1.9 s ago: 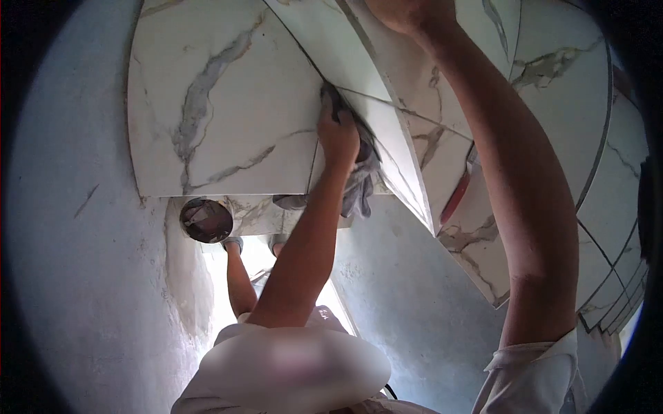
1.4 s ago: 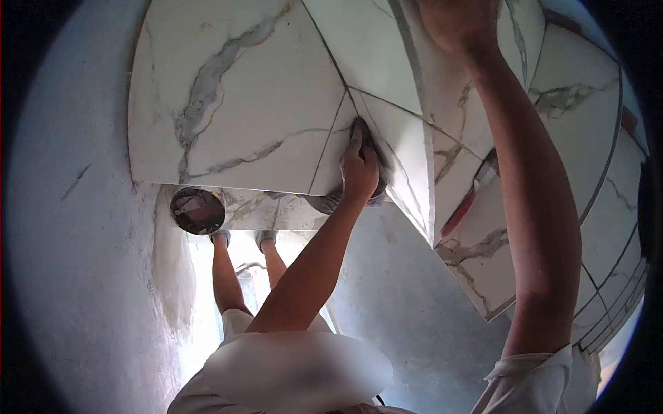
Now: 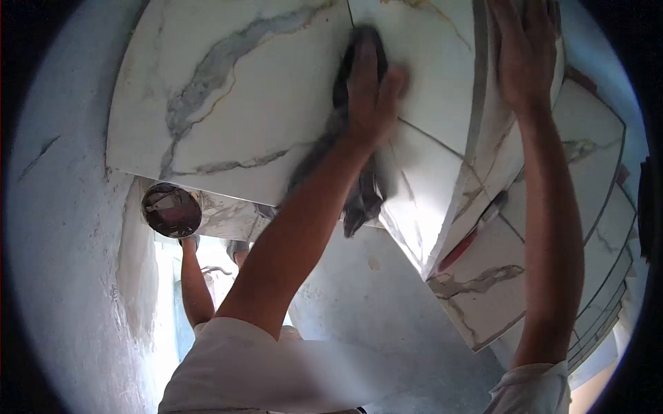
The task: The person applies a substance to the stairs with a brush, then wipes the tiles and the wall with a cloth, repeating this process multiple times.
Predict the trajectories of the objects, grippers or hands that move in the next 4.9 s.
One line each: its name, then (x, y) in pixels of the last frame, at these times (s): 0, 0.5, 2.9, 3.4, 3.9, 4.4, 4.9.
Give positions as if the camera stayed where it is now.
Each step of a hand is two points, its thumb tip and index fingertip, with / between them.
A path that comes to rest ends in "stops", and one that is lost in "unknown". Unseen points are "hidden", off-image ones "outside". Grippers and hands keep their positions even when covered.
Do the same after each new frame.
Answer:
dark gray cloth: (340, 140) (342, 154) (272, 75) (325, 120) (303, 249) (337, 159) (343, 245)
left hand: (396, 66)/(367, 34) (389, 95)/(370, 55) unknown

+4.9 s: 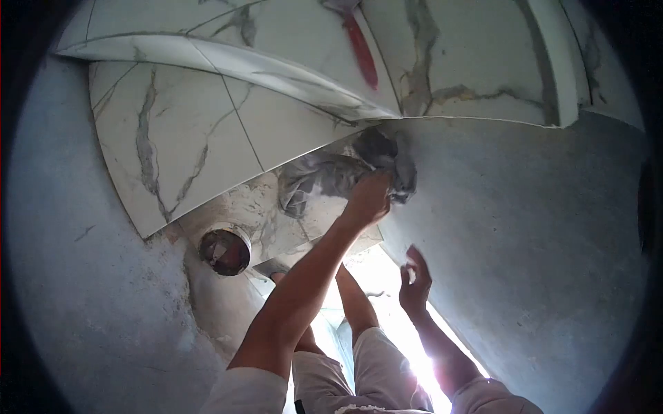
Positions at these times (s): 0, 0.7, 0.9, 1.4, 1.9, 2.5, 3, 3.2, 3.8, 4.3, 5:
dark gray cloth: (347, 174) (327, 175) (329, 174) (330, 172) (325, 168) (314, 144) (263, 167) (183, 134) (176, 166) (176, 240) (261, 238)
round white tub of grout: (225, 250) (225, 250) (225, 250) (225, 250) (225, 250) (225, 250) (225, 250) (225, 250) (237, 246) (238, 254) (246, 293)
left hand: (387, 193)/(390, 177) (212, 155)/(194, 137) (216, 153)/(195, 132) (214, 155)/(194, 134) (214, 156)/(194, 134) (214, 158)/(194, 136) (210, 160)/(187, 139) (203, 164)/(183, 149) (239, 271)/(237, 270) (244, 275)/(236, 269) (250, 315)/(238, 305)
right hand: (401, 266)/(413, 245) (345, 137)/(355, 128) (351, 146)/(353, 135) (350, 154)/(352, 137) (345, 151)/(346, 142) (270, 121)/(270, 112) (268, 131)/(269, 105) (157, 102)/(153, 76) (118, 157)/(105, 145) (192, 252)/(181, 250) (286, 247)/(269, 238)

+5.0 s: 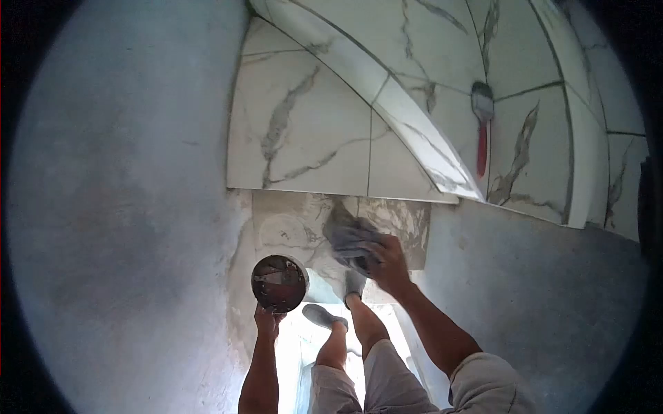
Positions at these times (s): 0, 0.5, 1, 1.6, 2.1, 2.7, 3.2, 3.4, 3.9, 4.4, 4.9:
dark gray cloth: (352, 240) (361, 131) (423, 252) (428, 307) (377, 324) (299, 339) (335, 315) (359, 290) (397, 206) (391, 204) (342, 196)
round white tub of grout: (280, 284) (272, 265) (274, 163) (276, 129) stops
left hand: (274, 303)/(268, 290) (264, 290)/(260, 277) (252, 195)/(252, 185) (258, 148)/(258, 147) (323, 309)/(318, 291) (289, 335)/(293, 327) (330, 328)/(325, 317) (324, 315)/(317, 301) (287, 252)/(276, 247) stops
right hand: (366, 256)/(360, 242) (328, 122)/(324, 104) (446, 273)/(457, 254) (435, 328)/(448, 311) (382, 335)/(391, 320) (306, 355)/(309, 332) (336, 311)/(330, 308) (362, 291)/(364, 282) (396, 216)/(395, 207) (384, 205)/(389, 199) (349, 203)/(344, 195)

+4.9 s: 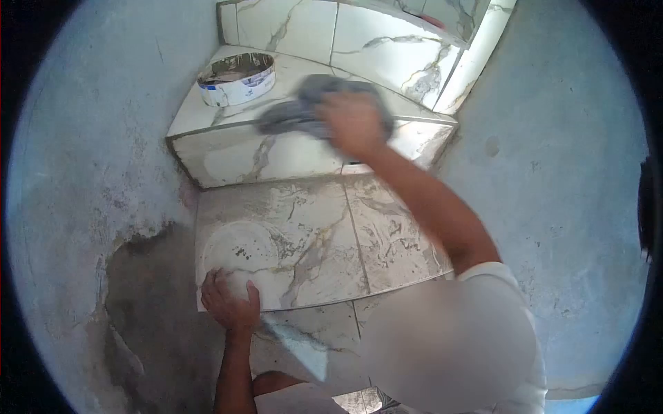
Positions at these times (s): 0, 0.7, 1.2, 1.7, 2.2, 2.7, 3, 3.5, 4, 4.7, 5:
dark gray cloth: (319, 109) (347, 108) (439, 124) (224, 152) (223, 187) (214, 207) (318, 194) (345, 200) (302, 178) stops
red-handled paintbrush: (432, 21) (432, 21) (432, 21) (432, 21) (432, 21) (432, 21) (432, 21) (432, 21) (432, 21) (373, 181) (413, 186)
left hand: (246, 282)/(222, 266) (247, 284)/(224, 267) (247, 283)/(229, 268) (249, 284)/(226, 269) (249, 285)/(223, 271) (242, 288)/(224, 276) (229, 240)/(205, 225) (326, 119)/(342, 76) (328, 117)/(327, 73) stops
right hand: (330, 121)/(321, 107) (357, 126)/(356, 117) (407, 134)/(424, 124) (212, 172)/(208, 156) (236, 196)/(227, 188) (206, 238)/(201, 214) (325, 203)/(321, 194) (330, 221)/(326, 192) (420, 11)/(422, 5) (386, 185)/(378, 178) (404, 185)/(398, 173)

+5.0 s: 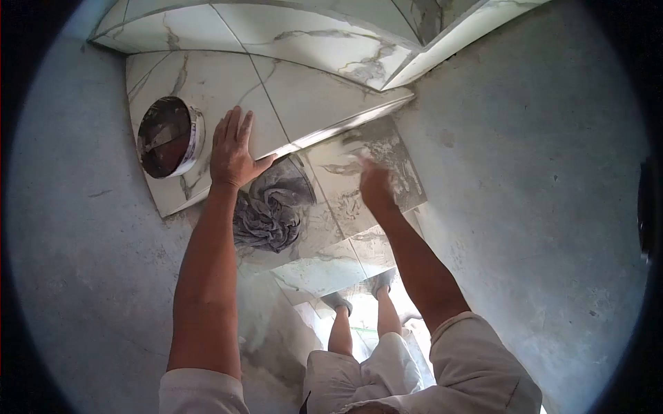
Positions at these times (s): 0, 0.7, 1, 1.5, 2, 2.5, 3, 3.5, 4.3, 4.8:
red-handled paintbrush: (366, 161) (393, 131) (396, 126) (402, 147) (403, 148) (382, 134) (379, 161) (369, 173) (343, 200) (333, 197)
right hand: (356, 167)/(350, 153) (397, 140)/(398, 133) (402, 138)/(401, 135) (406, 159)/(408, 158) (407, 162)/(407, 157) (388, 147)/(388, 144) (388, 173)/(387, 168) (379, 187)/(376, 179) (354, 218)/(349, 207) (339, 218)/(337, 207)

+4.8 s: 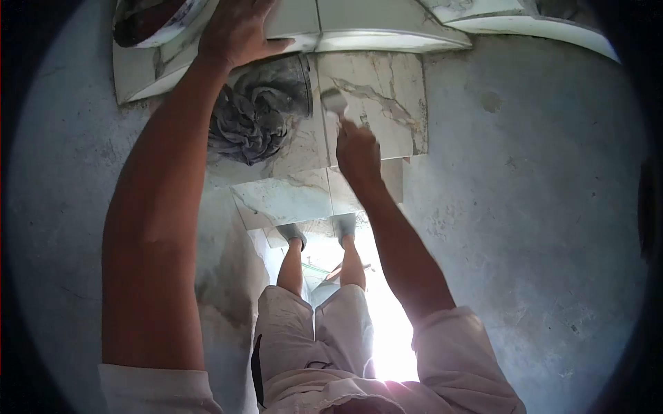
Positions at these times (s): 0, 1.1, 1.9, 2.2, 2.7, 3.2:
red-handled paintbrush: (340, 114) (380, 67) (426, 72) (423, 75) (418, 85) (416, 74)
left hand: (283, 39)/outside (287, 28)/outside (285, 30)/outside (288, 31)/outside (296, 33)/outside unknown
right hand: (342, 140)/(342, 127) (380, 77)/(380, 72) (425, 82)/(425, 77) (416, 84)/(420, 76) (409, 103)/(416, 92) (419, 92)/(419, 82)

